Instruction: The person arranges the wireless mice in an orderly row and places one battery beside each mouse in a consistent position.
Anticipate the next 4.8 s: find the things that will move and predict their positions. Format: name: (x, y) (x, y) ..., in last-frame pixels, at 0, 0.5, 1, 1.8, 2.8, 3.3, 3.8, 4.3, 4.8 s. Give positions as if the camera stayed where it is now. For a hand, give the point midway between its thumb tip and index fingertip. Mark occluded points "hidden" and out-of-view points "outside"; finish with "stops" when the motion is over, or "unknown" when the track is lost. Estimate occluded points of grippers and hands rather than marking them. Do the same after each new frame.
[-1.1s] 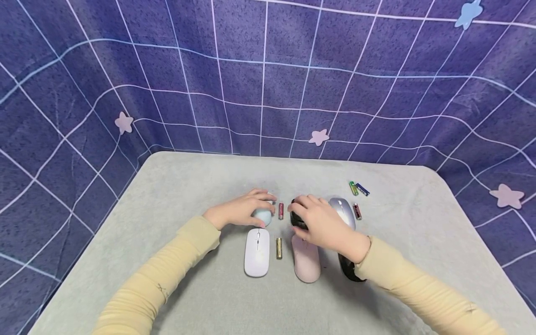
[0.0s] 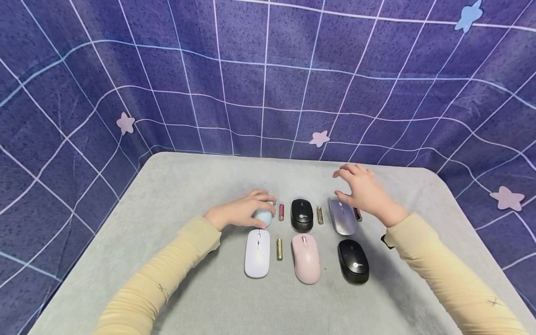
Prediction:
right hand: (329, 185) (342, 181) (347, 184) (346, 190) (346, 192) (345, 192) (344, 190) (344, 187) (342, 185)

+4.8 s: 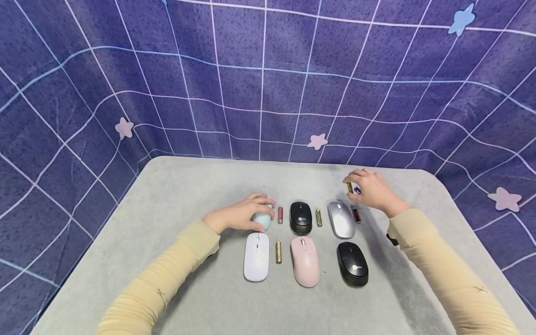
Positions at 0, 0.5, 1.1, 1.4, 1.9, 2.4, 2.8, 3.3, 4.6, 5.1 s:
green and yellow battery: (349, 187) (346, 189) (344, 203) (341, 212) (336, 232) (331, 245) (327, 251) (324, 254) stops
right hand: (340, 188) (336, 190) (334, 204) (330, 215) (326, 235) (322, 248) (318, 254) (315, 257) (322, 241) (332, 219)

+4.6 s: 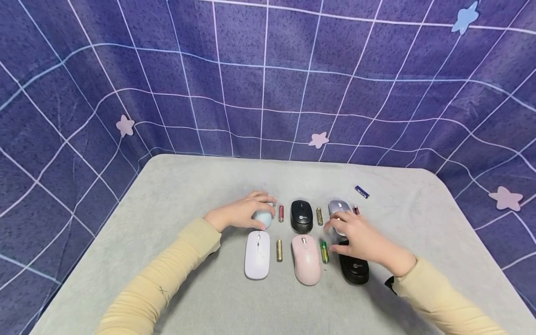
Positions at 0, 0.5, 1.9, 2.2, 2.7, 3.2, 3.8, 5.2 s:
right hand: (322, 239) (333, 217) (355, 184) (359, 183) (360, 187) (358, 191) (354, 193) (361, 190)

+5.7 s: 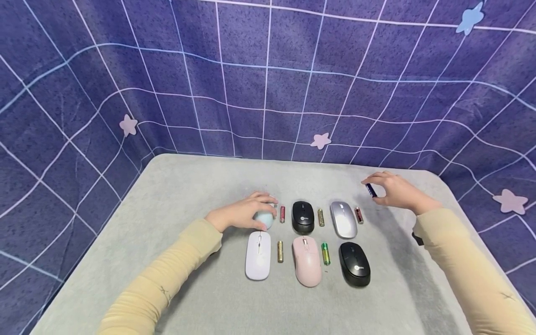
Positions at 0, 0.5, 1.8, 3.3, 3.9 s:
dark blue battery: (371, 191) (372, 196) (379, 242) (372, 256) (371, 257)
right hand: (363, 190) (363, 197) (371, 244) (364, 258) (363, 259)

